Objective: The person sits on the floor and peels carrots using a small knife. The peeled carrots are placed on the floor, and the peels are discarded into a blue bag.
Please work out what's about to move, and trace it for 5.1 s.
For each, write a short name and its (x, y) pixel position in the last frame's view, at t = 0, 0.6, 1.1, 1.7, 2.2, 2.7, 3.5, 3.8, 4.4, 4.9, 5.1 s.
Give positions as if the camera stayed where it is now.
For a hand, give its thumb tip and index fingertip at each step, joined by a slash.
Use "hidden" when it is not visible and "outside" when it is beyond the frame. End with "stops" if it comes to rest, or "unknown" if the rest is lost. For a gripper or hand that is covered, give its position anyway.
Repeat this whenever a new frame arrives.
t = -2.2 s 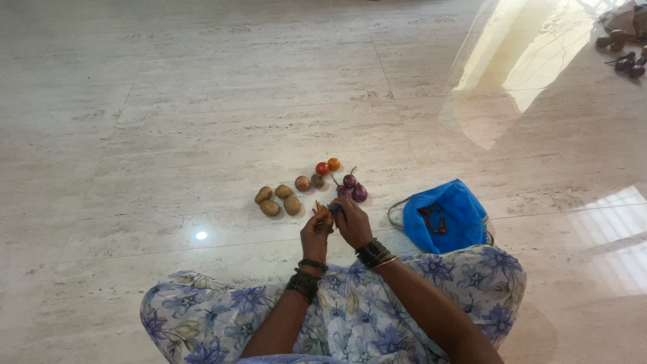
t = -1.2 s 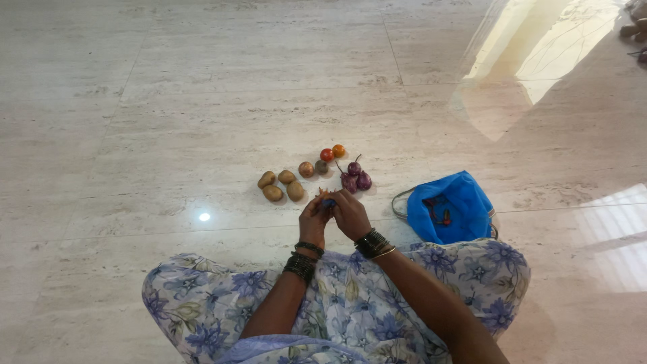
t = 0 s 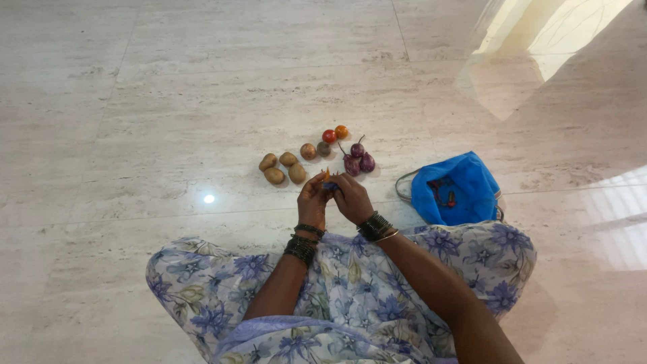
small dark blue cloth: (330, 186) (350, 167) (341, 190) (413, 148) hidden hidden (344, 202) (350, 177) (344, 175) (343, 175) (332, 189)
red-orange chili pepper: hidden hidden hidden hidden hidden hidden (336, 190) (319, 187) (336, 183) (337, 184) (327, 189)
left hand: (325, 187)/(323, 175) (322, 183)/(318, 172) (323, 185)/(319, 176) (341, 204)/(331, 198) (356, 194)/(352, 195) (361, 191)/(359, 190) (337, 193)/(333, 190) (323, 188)/(322, 179) (338, 189)/(335, 173) (336, 188)/(339, 180) (325, 185)/(324, 171)
right hand: (337, 189)/(332, 179) (352, 170)/(351, 163) (338, 180)/(340, 179) (414, 146)/(408, 144) (432, 183)/(429, 181) (441, 178)/(444, 176) (340, 194)/(338, 184) (348, 173)/(350, 163) (349, 175)/(344, 166) (350, 176)/(345, 167) (340, 190)/(332, 181)

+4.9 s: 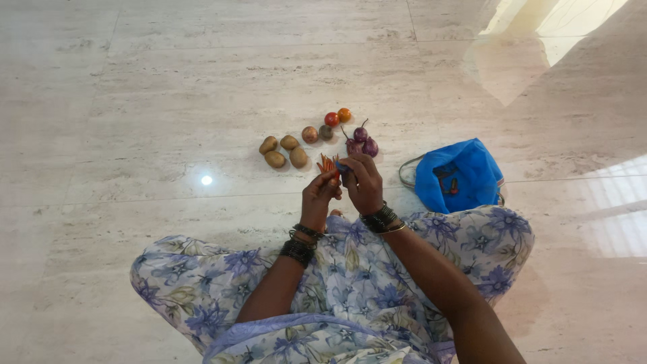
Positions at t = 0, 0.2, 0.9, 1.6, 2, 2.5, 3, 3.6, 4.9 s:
small dark blue cloth: (342, 169) (330, 184) (341, 174) (335, 178) (345, 168) (335, 178) (336, 176) (341, 170) (333, 177)
left hand: (334, 181)/(338, 171) (323, 177)/(322, 162) (337, 183)/(335, 173) (330, 180)/(328, 166) (340, 186)/(338, 171) stops
right hand: (349, 170)/(345, 160) (339, 184)/(330, 175) (347, 175)/(341, 165) (341, 180)/(336, 169) (351, 170)/(345, 160) (343, 182)/(336, 170) (343, 178)/(336, 170) (348, 171)/(342, 161) (340, 177)/(335, 169)

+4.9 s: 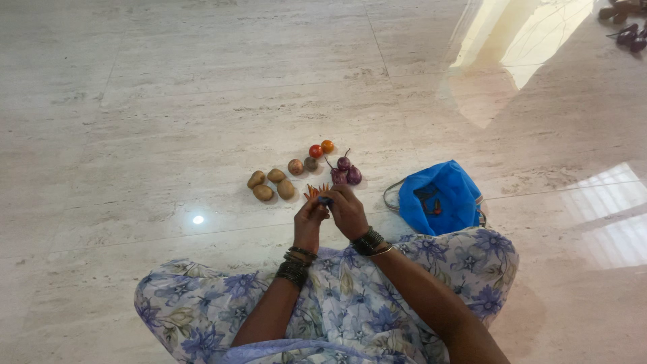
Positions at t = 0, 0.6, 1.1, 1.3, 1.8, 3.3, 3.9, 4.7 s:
red-orange chili pepper: (319, 205) (321, 208) (318, 207) (330, 205) (331, 203) (330, 206) (335, 207) (326, 208)
left hand: (324, 205)/(325, 196) (325, 209)/(325, 195) (318, 205)/(317, 192) (331, 212)/(332, 196) (327, 210)/(320, 203) (334, 213)/(334, 205) (337, 216)/(341, 205) (327, 211)/(327, 194)

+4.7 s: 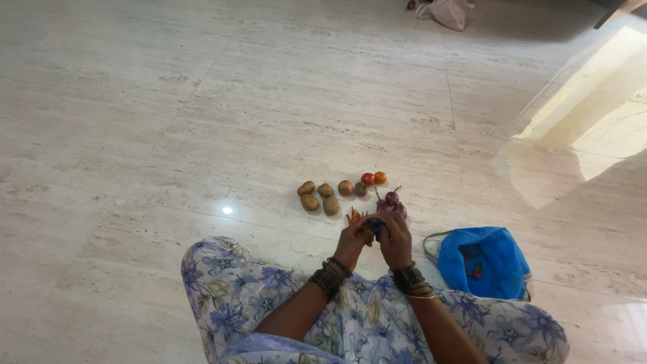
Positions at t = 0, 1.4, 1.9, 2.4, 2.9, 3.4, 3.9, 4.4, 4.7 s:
small dark blue cloth: (376, 226) (408, 215) (386, 223) (376, 230) (383, 223) (410, 218) (393, 232) (394, 227) (384, 233)
red-orange chili pepper: (370, 231) (374, 224) (381, 232) (371, 233) (377, 222) (379, 221) (383, 236) (384, 230) (375, 232)
left hand: (371, 234)/(375, 218) (370, 232)/(371, 224) (379, 240)/(385, 229) (372, 234)/(376, 224) (372, 234)/(366, 223) (373, 229)/(371, 219) (376, 236)/(371, 226) (379, 233)/(377, 229) (378, 234)/(377, 234)
right hand: (384, 225)/(378, 216) (412, 214)/(411, 206) (394, 223)/(387, 213) (384, 229)/(378, 219) (378, 228)/(380, 213) (408, 216)/(406, 210) (391, 228)/(389, 222) (393, 225)/(391, 220) (382, 234)/(380, 226)

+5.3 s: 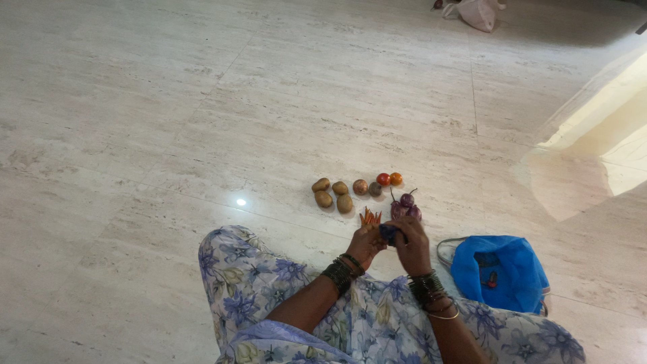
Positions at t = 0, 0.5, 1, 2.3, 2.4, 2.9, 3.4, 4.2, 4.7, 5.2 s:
small dark blue cloth: (389, 234) (418, 218) (393, 219) (398, 212) (394, 216) (395, 216) (401, 204) (413, 211) (389, 225) (402, 217)
red-orange chili pepper: (382, 236) (392, 223) (385, 227) (387, 226) (385, 224) (387, 227) (382, 218) (367, 218) (374, 223) (384, 226)
left hand: (379, 227)/(381, 229) (389, 234)/(395, 221) (387, 231)/(390, 225) (385, 232)/(390, 228) (385, 231)/(388, 225) (386, 238)/(389, 228) (378, 227)/(382, 219) (374, 225)/(368, 215) (374, 227)/(371, 220) (382, 232)/(386, 227)
right hand: (402, 233)/(393, 222) (422, 220)/(421, 209) (401, 223)/(395, 213) (405, 217)/(403, 207) (401, 220)/(398, 209) (402, 222)/(397, 212) (407, 211)/(406, 203) (412, 209)/(411, 200) (383, 226)/(380, 218) (399, 216)/(399, 209)

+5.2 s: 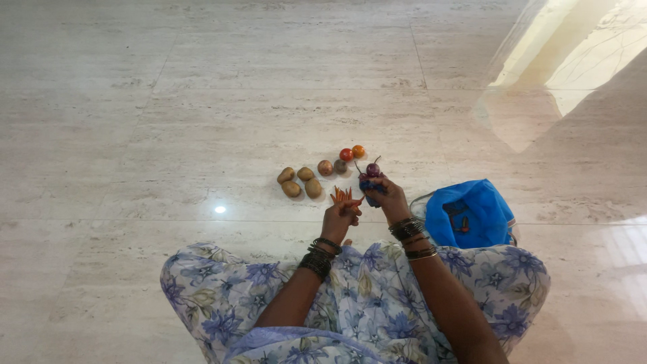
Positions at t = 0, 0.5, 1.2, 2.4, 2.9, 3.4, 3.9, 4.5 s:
small dark blue cloth: (371, 190) (351, 199) (379, 183) (394, 164) hidden hidden hidden (359, 223)
red-orange chili pepper: (357, 202) (346, 205) (336, 194) hidden hidden hidden hidden hidden
left hand: (356, 208)/(359, 203) (353, 207)/(356, 202) (336, 194)/(333, 190) (337, 198)/(334, 195) (346, 195)/(345, 196) (350, 196)/(352, 191) (353, 194)/(355, 188) (346, 218)/(346, 210)
right hand: (368, 190)/(367, 182) (360, 199)/(353, 191) (379, 183)/(380, 176) (396, 167)/(389, 156) (449, 207)/(455, 210) (434, 205)/(435, 199) (459, 203)/(459, 205) (352, 211)/(350, 214)

